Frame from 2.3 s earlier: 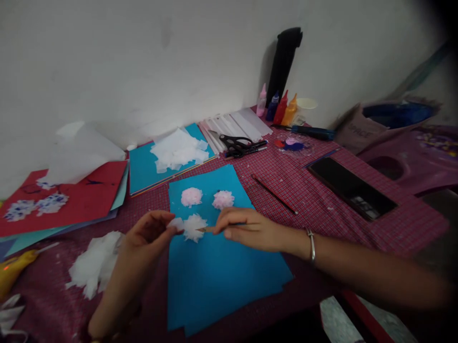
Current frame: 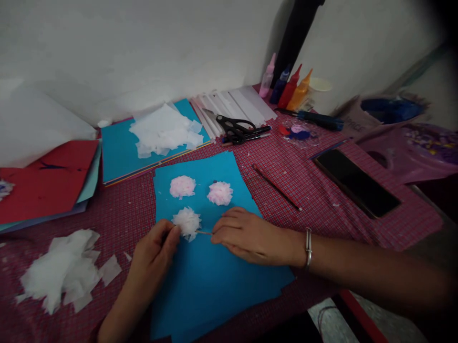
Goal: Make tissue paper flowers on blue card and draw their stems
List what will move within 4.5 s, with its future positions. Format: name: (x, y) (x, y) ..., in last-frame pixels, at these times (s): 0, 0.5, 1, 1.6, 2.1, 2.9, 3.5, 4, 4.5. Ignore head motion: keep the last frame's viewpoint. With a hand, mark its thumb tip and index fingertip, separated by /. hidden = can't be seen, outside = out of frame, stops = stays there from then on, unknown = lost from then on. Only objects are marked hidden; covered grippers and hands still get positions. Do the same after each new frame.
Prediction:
wooden stick tool: (223, 240) (221, 251) (234, 234) (229, 231) (228, 265) (222, 237) (222, 246) (215, 260) (218, 260)
small white tissue square: (110, 270) (110, 270) (110, 273) (128, 277) (205, 273) (168, 255) (187, 240) hidden hidden
left hand: (182, 228)/(177, 243) (184, 227)/(178, 243) (90, 291)/(91, 288) (118, 284)/(115, 296) (207, 276)/(199, 284) (163, 249)/(166, 257) (177, 234)/(179, 234) (172, 227)/(175, 227) (170, 229)/(173, 230)
right hand: (224, 244)/(213, 248) (224, 257)/(210, 252) (226, 231)/(224, 240) (218, 239)/(211, 244) (217, 281)/(213, 280) (211, 244)/(199, 242) (216, 247)/(204, 255) (214, 267)/(199, 258) (214, 268)/(205, 261)

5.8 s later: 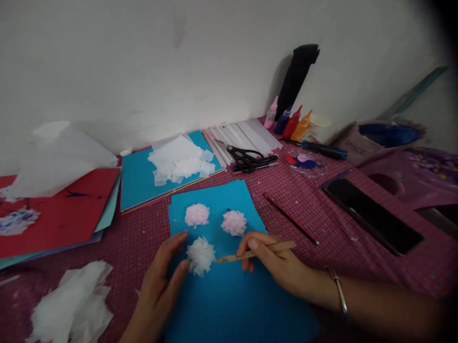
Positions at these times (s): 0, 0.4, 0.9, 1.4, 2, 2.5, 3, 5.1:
blue card sheets with tissue flowers: (225, 267) (225, 267) (225, 267) (225, 267) (225, 267) (219, 251) (222, 267) hidden
wooden stick tool: (256, 252) (247, 257) (249, 249) (261, 241) (347, 330) (369, 333) hidden hidden
left hand: (186, 259)/(188, 236) (198, 268)/(189, 234) (193, 270)/(194, 233) (153, 240)/(173, 219) outside outside outside unknown
right hand: (247, 237)/(239, 258) (247, 248)/(241, 266) (247, 240)/(242, 259) (257, 224)/(245, 239) (362, 323)/(322, 307) outside/(347, 301) unknown

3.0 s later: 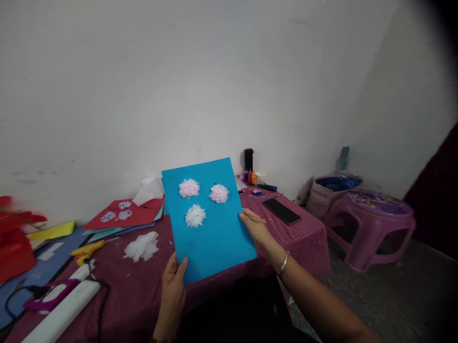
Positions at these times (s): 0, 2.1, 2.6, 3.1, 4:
blue card sheets with tissue flowers: (208, 219) hidden hidden (202, 260) (199, 250)
wooden stick tool: hidden (220, 271) (222, 268) (225, 259) (239, 227)

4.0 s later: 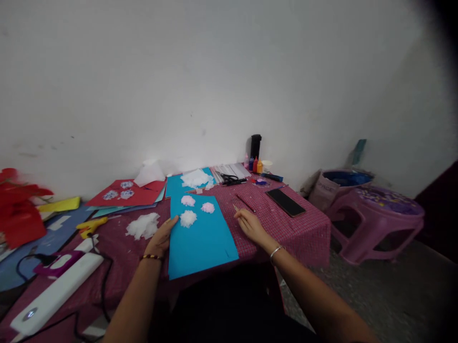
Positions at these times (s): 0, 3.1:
blue card sheets with tissue flowers: (199, 232) (200, 218)
wooden stick tool: (241, 215) (234, 206)
left hand: (181, 216)/(186, 216) (188, 206)/(186, 207)
right hand: (240, 218)/(236, 219) (216, 236)/(216, 235)

